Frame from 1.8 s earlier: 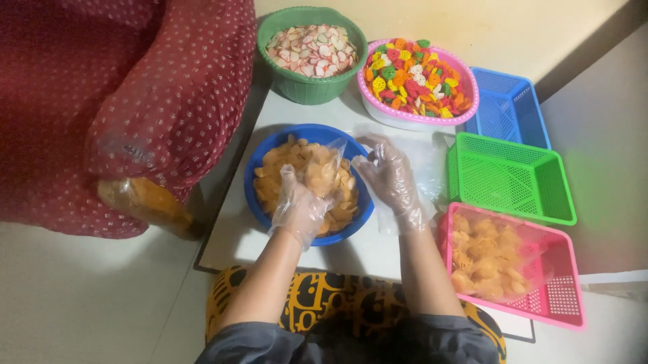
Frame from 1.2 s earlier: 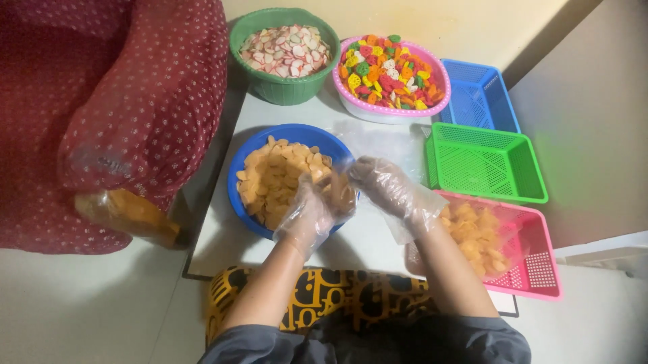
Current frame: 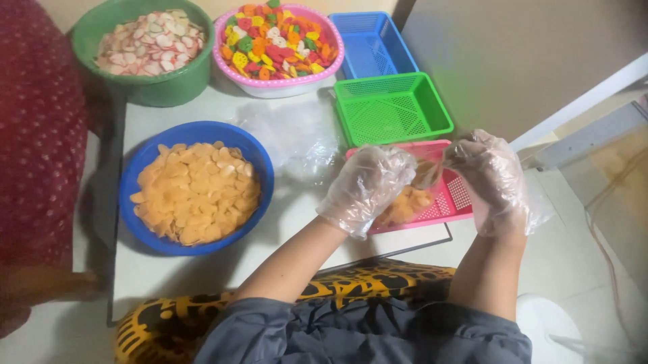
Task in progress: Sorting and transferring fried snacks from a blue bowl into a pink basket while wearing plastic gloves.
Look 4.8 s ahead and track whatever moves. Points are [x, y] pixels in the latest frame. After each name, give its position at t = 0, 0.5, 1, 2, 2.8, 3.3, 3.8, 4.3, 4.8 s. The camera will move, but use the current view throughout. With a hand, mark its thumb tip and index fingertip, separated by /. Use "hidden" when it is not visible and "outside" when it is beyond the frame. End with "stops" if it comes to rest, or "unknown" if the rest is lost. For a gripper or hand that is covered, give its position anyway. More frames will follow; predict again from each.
clear plastic bag of orange crackers: [427, 172] [430, 163] [422, 165] [525, 227] stops
clear plastic bag of orange crackers: hidden hidden hidden hidden hidden hidden hidden [391, 200] [370, 192]
left hand: [386, 165]/[384, 174] [384, 159]/[379, 162] [383, 155]/[382, 158] [378, 168]/[381, 158] [320, 177]/[318, 170] [338, 186]/[335, 174] [340, 185]/[336, 175] [340, 188]/[337, 179] [344, 186]/[339, 167]
right hand: [453, 156]/[451, 151] [437, 145]/[439, 144] [420, 156]/[420, 155] [432, 150]/[431, 138] [393, 174]/[396, 171] [405, 187]/[410, 184] [409, 171]/[408, 169] [401, 182]/[405, 182] [368, 178]/[367, 174]

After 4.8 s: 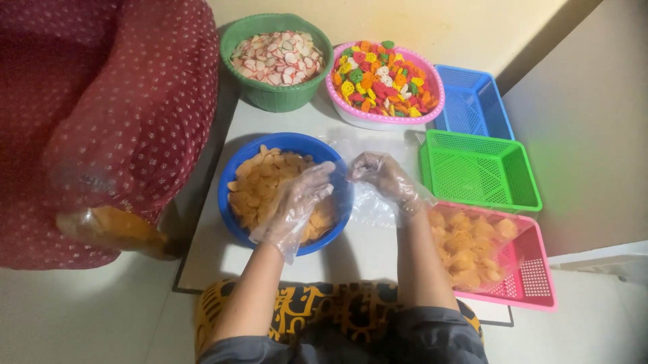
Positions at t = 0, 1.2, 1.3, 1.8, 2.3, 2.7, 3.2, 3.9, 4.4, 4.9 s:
clear plastic bag of orange crackers: [354, 192] [332, 192] [331, 190] [320, 180] [312, 178] [275, 173] [267, 175] [285, 184] [298, 188] [270, 182]
left hand: [327, 188]/[322, 168] [311, 189]/[322, 183] [292, 174]/[319, 160] [315, 181]/[322, 180] [305, 177]/[311, 172] [269, 180]/[276, 164] [266, 175]/[272, 163] [291, 166]/[283, 178] [292, 191]/[301, 179] [269, 175]/[276, 167]
right hand: [351, 179]/[351, 175] [338, 186]/[335, 178] [334, 181]/[334, 176] [329, 177]/[332, 171] [319, 178]/[316, 165] [311, 216]/[317, 197] [296, 223]/[295, 208] [314, 186]/[313, 175] [306, 185]/[296, 168] [314, 207]/[320, 195]

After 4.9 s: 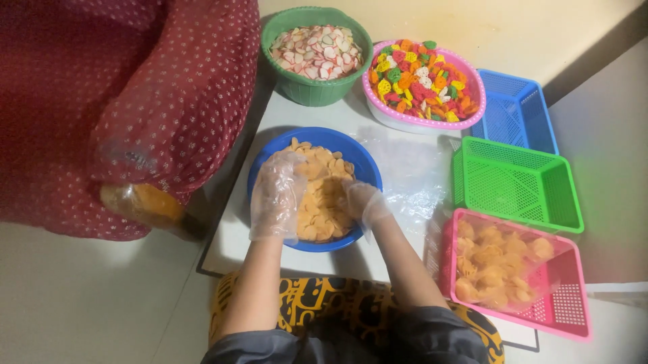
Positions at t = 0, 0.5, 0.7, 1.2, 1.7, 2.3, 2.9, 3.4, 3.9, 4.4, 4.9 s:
clear plastic bag of orange crackers: [299, 170] [298, 168] [298, 168] [328, 179] [313, 173] [298, 165] [300, 164] [314, 173] [320, 174] [304, 166] [300, 167]
left hand: [298, 163]/[307, 156] [298, 159]/[301, 158] [302, 154]/[305, 155] [319, 170]/[328, 163] [307, 172]/[309, 160] [307, 175]/[306, 160] [317, 167]/[310, 158] [327, 160]/[314, 158] [309, 165]/[311, 160] [297, 159]/[305, 156] [300, 157]/[304, 156]
right hand: [338, 200]/[344, 188] [329, 203]/[328, 199] [343, 201]/[349, 200] [338, 171]/[335, 161] [351, 171]/[352, 160] [314, 215]/[316, 198] [342, 209]/[342, 206] [347, 168]/[342, 157] [343, 158]/[342, 147] [324, 199]/[325, 197] [338, 197]/[340, 199]

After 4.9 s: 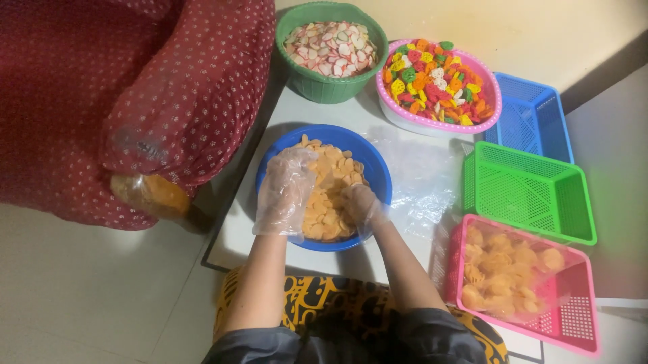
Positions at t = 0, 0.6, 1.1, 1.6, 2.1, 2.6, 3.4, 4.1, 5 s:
clear plastic bag of orange crackers: [311, 165] [335, 176] [315, 167] [312, 166] [314, 166] [327, 176] [315, 168] [313, 167] [330, 176]
left hand: [311, 154]/[315, 153] [335, 167]/[331, 162] [291, 150]/[281, 161] [299, 161]/[307, 156] [312, 165]/[314, 156] [329, 159]/[326, 159] [315, 167]/[320, 164] [317, 162]/[321, 161] [306, 167]/[312, 159]
right hand: [345, 196]/[347, 198] [342, 166]/[343, 159] [355, 193]/[359, 180] [342, 221]/[335, 206] [353, 207]/[348, 199] [353, 183]/[353, 167] [357, 188]/[355, 180] [340, 208]/[338, 197] [335, 176]/[330, 169]

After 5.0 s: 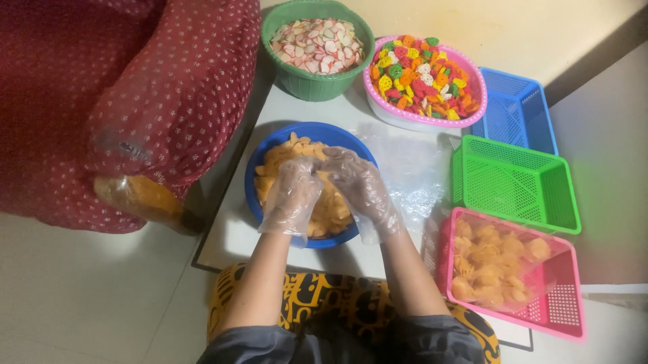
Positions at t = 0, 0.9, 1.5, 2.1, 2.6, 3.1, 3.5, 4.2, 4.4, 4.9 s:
clear plastic bag of orange crackers: [321, 175] [303, 165] [309, 171] [313, 173] [318, 175] [318, 176] [312, 174] [313, 174] [318, 174] [323, 181]
left hand: [297, 167]/[303, 159] [304, 163]/[308, 162] [308, 166]/[314, 162] [307, 163]/[314, 164] [314, 172]/[318, 166] [321, 168]/[320, 161] [312, 170]/[316, 165] [308, 173]/[316, 165] [314, 173]/[321, 163] [316, 172]/[322, 159]
right hand: [325, 174]/[320, 167] [332, 208]/[328, 203] [344, 213]/[341, 211] [343, 209]/[339, 208] [342, 180]/[339, 170] [339, 170]/[335, 148] [324, 221]/[326, 199] [341, 191]/[335, 182] [336, 167]/[333, 148] [334, 182]/[328, 174]

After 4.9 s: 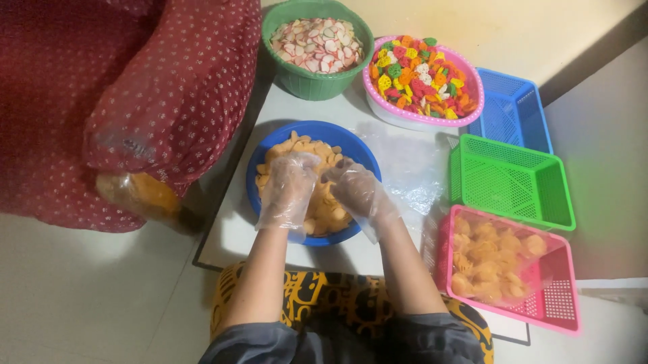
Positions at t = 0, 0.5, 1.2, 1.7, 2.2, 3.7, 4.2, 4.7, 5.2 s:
clear plastic bag of orange crackers: [321, 179] [332, 174] [324, 174] [288, 157] [265, 157] [305, 173] [315, 175] [294, 162] [292, 162]
small handful of orange crackers: hidden hidden hidden hidden [313, 206] [362, 153] hidden hidden hidden
left hand: [314, 170]/[320, 158] [303, 164]/[294, 161] [311, 171]/[312, 169] [314, 168]/[279, 160] [289, 169]/[249, 157] [315, 194]/[296, 159] [329, 197]/[301, 172] [319, 177]/[287, 157] [318, 175]/[286, 155]
right hand: [332, 180]/[326, 172] [344, 171]/[346, 174] [339, 179]/[344, 176] [332, 187]/[331, 181] [306, 235]/[309, 214] [356, 160]/[361, 151] [355, 152]/[352, 144] [328, 207]/[333, 200] [334, 206]/[338, 205]

